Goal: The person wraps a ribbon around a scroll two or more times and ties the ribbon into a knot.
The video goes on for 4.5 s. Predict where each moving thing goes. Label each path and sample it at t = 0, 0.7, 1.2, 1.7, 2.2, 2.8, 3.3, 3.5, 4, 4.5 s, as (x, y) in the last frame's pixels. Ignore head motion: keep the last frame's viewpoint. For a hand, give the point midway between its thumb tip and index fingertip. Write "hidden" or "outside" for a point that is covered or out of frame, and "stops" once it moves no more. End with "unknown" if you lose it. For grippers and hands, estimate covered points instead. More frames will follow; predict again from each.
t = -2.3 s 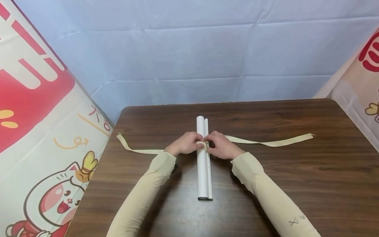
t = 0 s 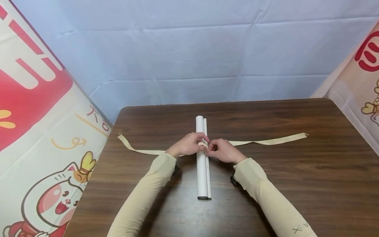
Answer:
left hand: (211, 145) (206, 142) (204, 143) (202, 142) (199, 141) (197, 144) (193, 144) (192, 144) (188, 143) (184, 143)
right hand: (213, 154) (216, 153) (218, 159) (221, 159) (230, 164) (229, 147) (238, 145) (239, 141) (246, 139) (253, 129)

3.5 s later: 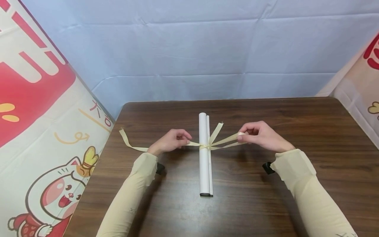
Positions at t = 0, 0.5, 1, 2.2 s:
left hand: (194, 141) (190, 140) (186, 140) (179, 141)
right hand: (243, 139) (249, 138) (257, 127) (267, 131)

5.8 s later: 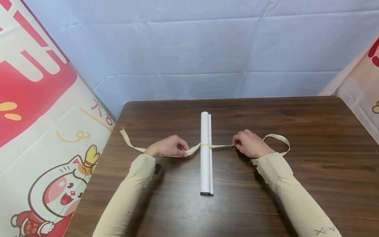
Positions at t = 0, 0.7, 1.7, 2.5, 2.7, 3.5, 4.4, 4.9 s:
left hand: (191, 155) (203, 146) (208, 140) stops
right hand: (239, 146) (239, 146) (239, 146) (238, 146) (238, 146) (232, 146) (223, 131) (213, 127)

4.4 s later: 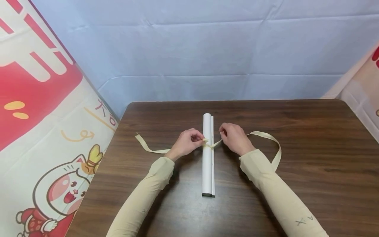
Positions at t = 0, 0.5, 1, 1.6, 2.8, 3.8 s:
left hand: (208, 141) (208, 141) (209, 141) (208, 138) (191, 149) (197, 175)
right hand: (225, 133) (215, 128) (209, 134) (208, 135) (211, 134) (213, 133)

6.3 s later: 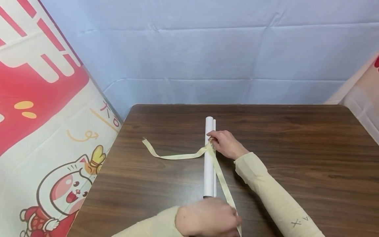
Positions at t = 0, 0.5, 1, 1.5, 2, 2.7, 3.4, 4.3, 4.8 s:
left hand: (233, 231) (212, 151) (214, 141) stops
right hand: (214, 137) (214, 137) (214, 138) (213, 139) (221, 156) (224, 158) (224, 156) (218, 148) (217, 149)

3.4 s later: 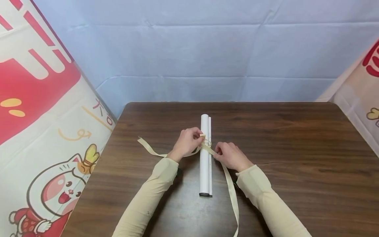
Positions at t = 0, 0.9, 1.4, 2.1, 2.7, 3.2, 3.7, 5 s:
left hand: (208, 137) (207, 138) (207, 139) (207, 139) (206, 139) (207, 140) (206, 141) (198, 141)
right hand: (219, 153) (214, 145) (213, 146) (211, 143) (212, 145) (214, 145) (209, 140) (216, 136)

